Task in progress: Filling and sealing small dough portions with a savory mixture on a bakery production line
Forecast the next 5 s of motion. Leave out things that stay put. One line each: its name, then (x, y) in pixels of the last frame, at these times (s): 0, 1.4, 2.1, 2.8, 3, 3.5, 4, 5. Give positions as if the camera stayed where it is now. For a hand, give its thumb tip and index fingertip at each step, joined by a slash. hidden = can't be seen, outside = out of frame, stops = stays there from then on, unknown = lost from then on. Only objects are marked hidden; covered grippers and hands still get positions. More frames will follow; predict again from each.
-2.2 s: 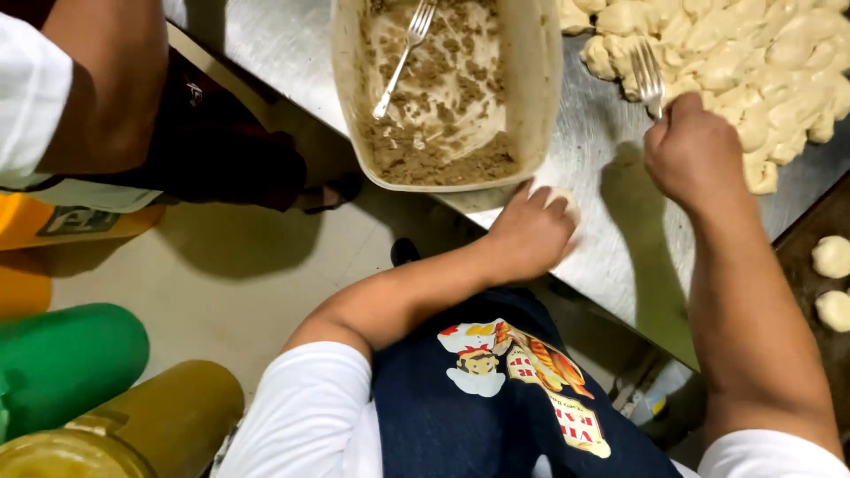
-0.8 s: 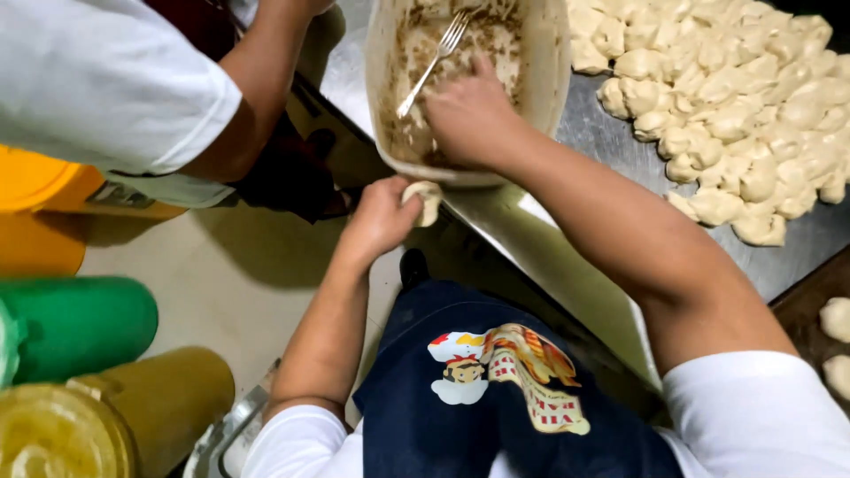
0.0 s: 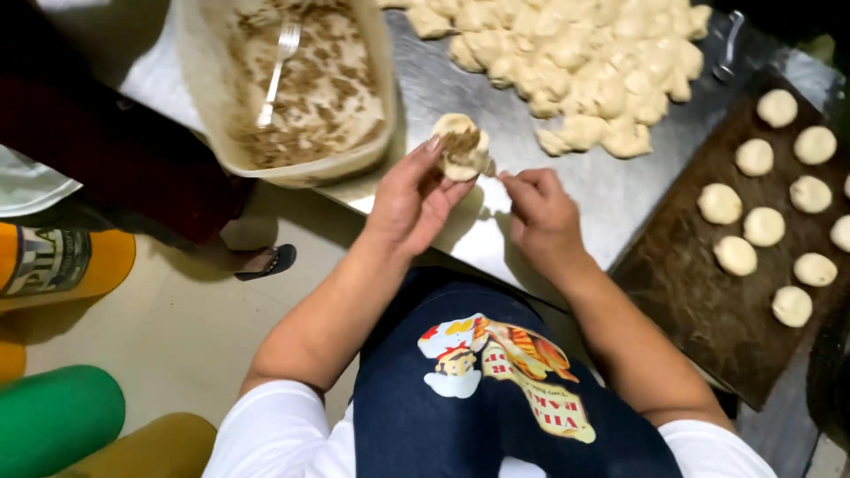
metal fork: (483, 163) (548, 182) (548, 182) (548, 182) (548, 182) (548, 182) (548, 182) (332, 140)
small dough portion: (460, 146) (521, 257) (518, 249) (517, 242) (530, 267) (742, 353) (750, 352) (750, 352)
small dough portion: hidden hidden hidden hidden hidden (529, 75) (528, 228) (432, 214)
left hand: (435, 145)/(453, 140) (529, 272)/(525, 231) (517, 270)/(513, 233) (524, 227)/(539, 202) (553, 112)/(558, 87) (533, 63)/(536, 52) (516, 199)/(539, 196) (443, 191)/(433, 173)
right hand: (515, 193)/(499, 181) (522, 259)/(534, 246) (530, 253)/(540, 232) (520, 264)/(526, 236) (542, 285)/(549, 269) (740, 364)/(767, 376) (709, 260)/(748, 237) (358, 149)/(369, 148)

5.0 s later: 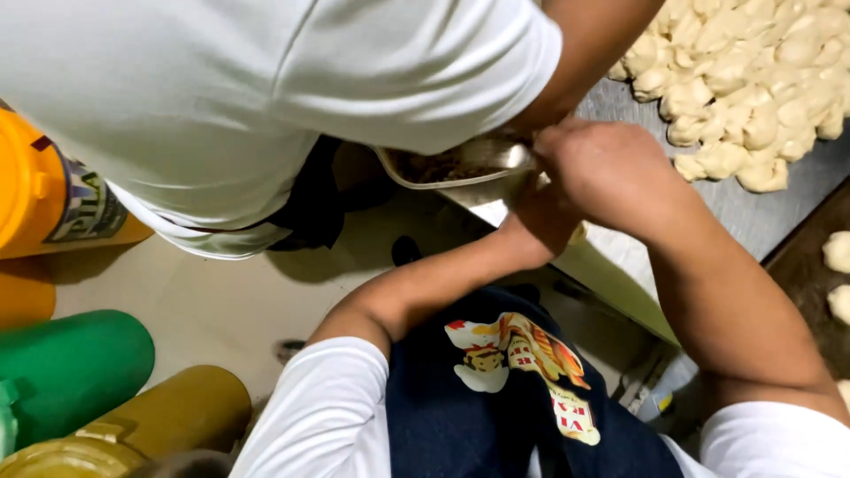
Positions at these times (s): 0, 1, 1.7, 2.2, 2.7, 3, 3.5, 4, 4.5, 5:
metal fork: (521, 157) (508, 149) (619, 201) (657, 198) (664, 217) stops
small dough portion: outside outside outside outside outside outside outside outside outside (838, 395)
small dough portion: (574, 232) (464, 215) (606, 199) (634, 239) (635, 299) (642, 287) (637, 283) (735, 311) outside outside
small dough portion: hidden hidden hidden hidden hidden hidden hidden hidden (729, 99) (724, 380)
left hand: (591, 211)/(582, 190) (452, 225)/(456, 222) (594, 199)/(603, 196) (624, 230)/(648, 213) (629, 312)/(648, 281) (637, 297)/(662, 270) (627, 293)/(630, 288) (760, 72)/(740, 68) (753, 58)/(749, 64) (704, 361)/(723, 357)
right hand: (551, 170)/(557, 169) (522, 134)/(545, 145) (660, 250)/(649, 228) (654, 277)/(690, 213) (647, 303)/(647, 294) (658, 293)/(654, 290) (657, 303)/(655, 305) (755, 340)/(760, 319) (845, 399)/outside (848, 393)/outside

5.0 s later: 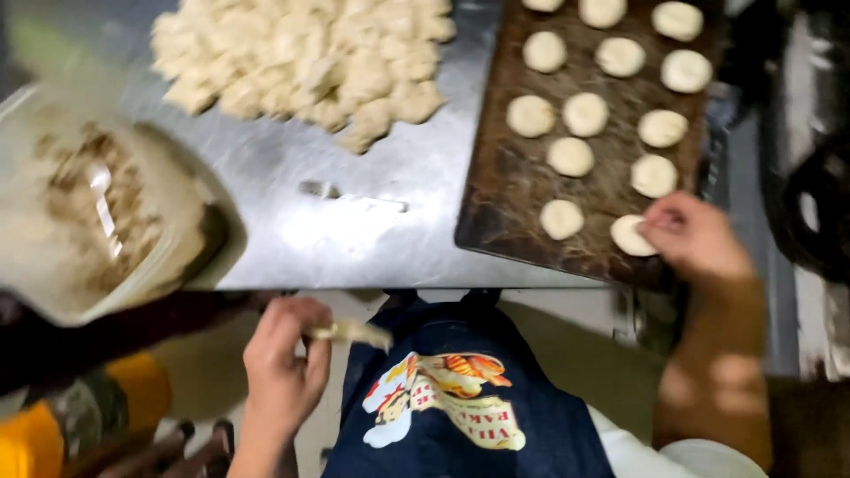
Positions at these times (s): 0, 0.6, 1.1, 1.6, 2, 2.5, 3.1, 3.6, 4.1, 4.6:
metal fork: (352, 198) (330, 179) (116, 201) (86, 263) (84, 219) (118, 211) (156, 201) (315, 231) (350, 186) (350, 186)
small dough portion: (635, 235) (628, 217) stops
small dough portion: (348, 333) (281, 243) (292, 247) (184, 282) (169, 316) (186, 291) (183, 270) (279, 234) (319, 231) (357, 249)
left hand: (313, 330)/(320, 319) (328, 293)/(295, 248) (283, 236)/(288, 221) (188, 297)/(198, 280) (173, 320)/(166, 301) (188, 293)/(183, 284) (177, 281)/(187, 255) (262, 241)/(265, 233) (294, 224)/(310, 205) (322, 264)/(343, 232)
right hand: (640, 228)/(648, 223) (349, 188)/(353, 166) (140, 188)/(157, 184) (97, 250)/(114, 252) (96, 195)/(106, 207) (89, 235)/(100, 233) (171, 211)/(182, 200) (359, 240)/(336, 236) (339, 259)/(319, 197) (371, 250)/(377, 237)

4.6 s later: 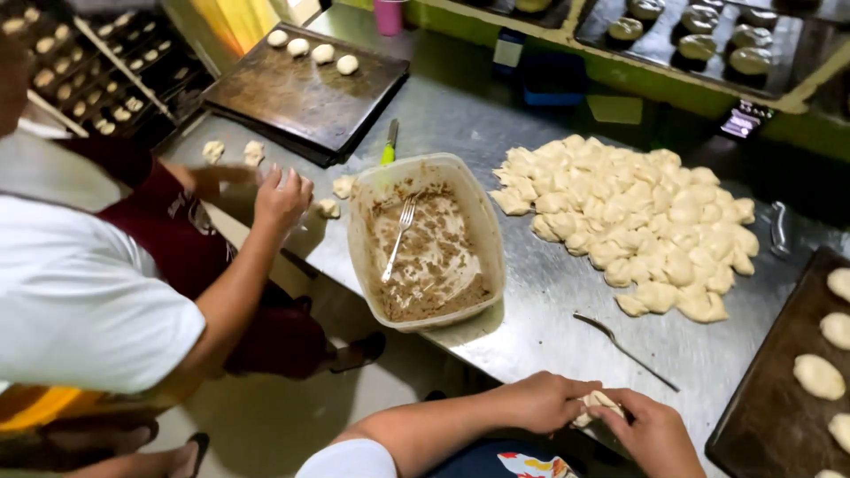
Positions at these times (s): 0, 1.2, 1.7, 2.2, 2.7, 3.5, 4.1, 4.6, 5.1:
small dough portion: (596, 406) (591, 395) (558, 365) (540, 372) (543, 372) (529, 376) (799, 396) stops
left hand: (583, 407)/(602, 386) (582, 397)/(571, 380) (549, 370)/(539, 353) (545, 373)/(537, 374) (572, 420)/(553, 372) (549, 369)/(549, 359) (608, 433)/(608, 416) outside/(726, 466) (631, 319)/(641, 298)
right hand: (596, 412)/(602, 402) (614, 411)/(591, 378) (589, 383)/(575, 357) (555, 374)/(558, 374) (570, 413)/(548, 373) (544, 373)/(539, 362) (694, 472)/(703, 459) (781, 463)/(799, 456) (723, 449)/(731, 429)

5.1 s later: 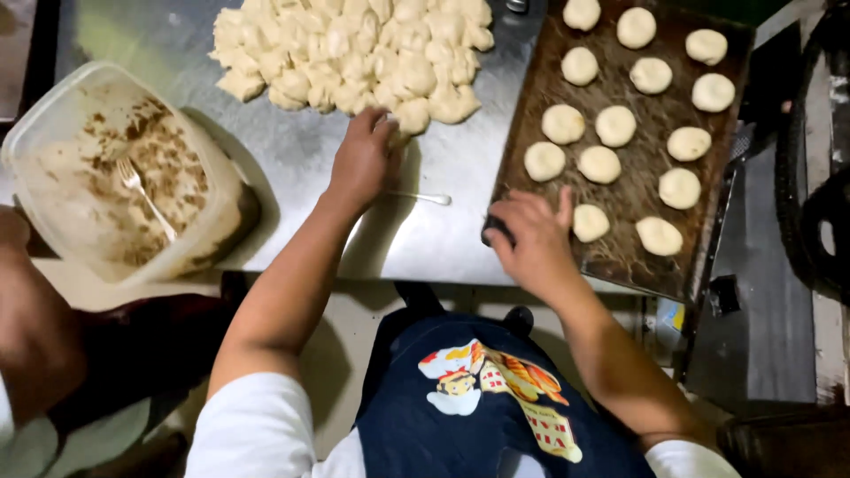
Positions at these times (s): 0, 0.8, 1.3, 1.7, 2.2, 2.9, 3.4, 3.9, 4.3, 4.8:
metal fork: (409, 195) (409, 195) (409, 195) (351, 176) (328, 172) (188, 234) (189, 168) (276, 202) (374, 149) (374, 149)
small dough portion: hidden outside (269, 132) (318, 236) (318, 235) (238, 262) (208, 246) (226, 215) (278, 231) (366, 253)
left hand: (399, 154)/(397, 128) outside (271, 136)/(262, 115) (373, 259)/(328, 233) (319, 233)/(308, 212) (231, 267)/(233, 266) (201, 259)/(208, 243) (217, 233)/(216, 213) (256, 243)/(275, 217) (361, 265)/(357, 233)
right hand: (490, 236)/(492, 215) (527, 181)/(528, 164) (450, 188)/(450, 174) (370, 181)/(365, 182) (310, 146)/(321, 140) (190, 232)/(200, 229) (185, 166)/(201, 174) (329, 211)/(289, 199) (342, 235)/(338, 178) (370, 251)/(381, 248)

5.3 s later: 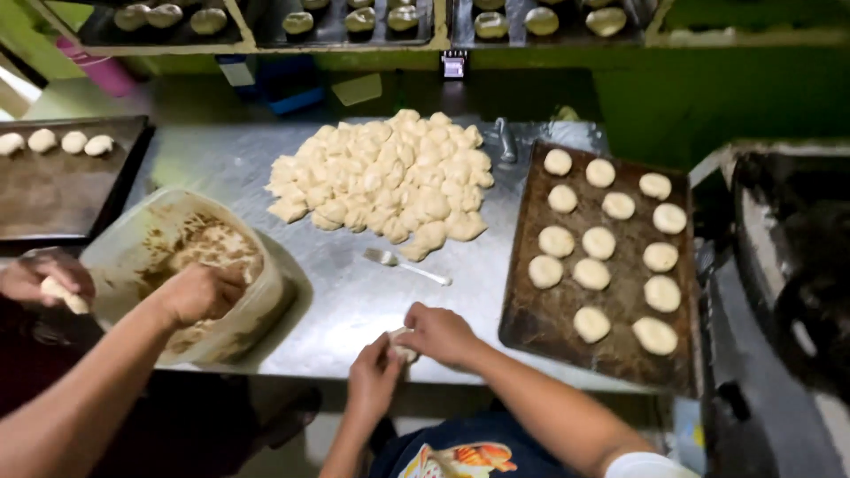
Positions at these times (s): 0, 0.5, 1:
small dough portion: (402, 345) (402, 352) (418, 366)
left hand: (400, 361)/(394, 337) (387, 371)/(404, 333) (411, 369)/(416, 356)
right hand: (400, 344)/(409, 327) (420, 356)/(410, 343) (503, 381)/(505, 342)

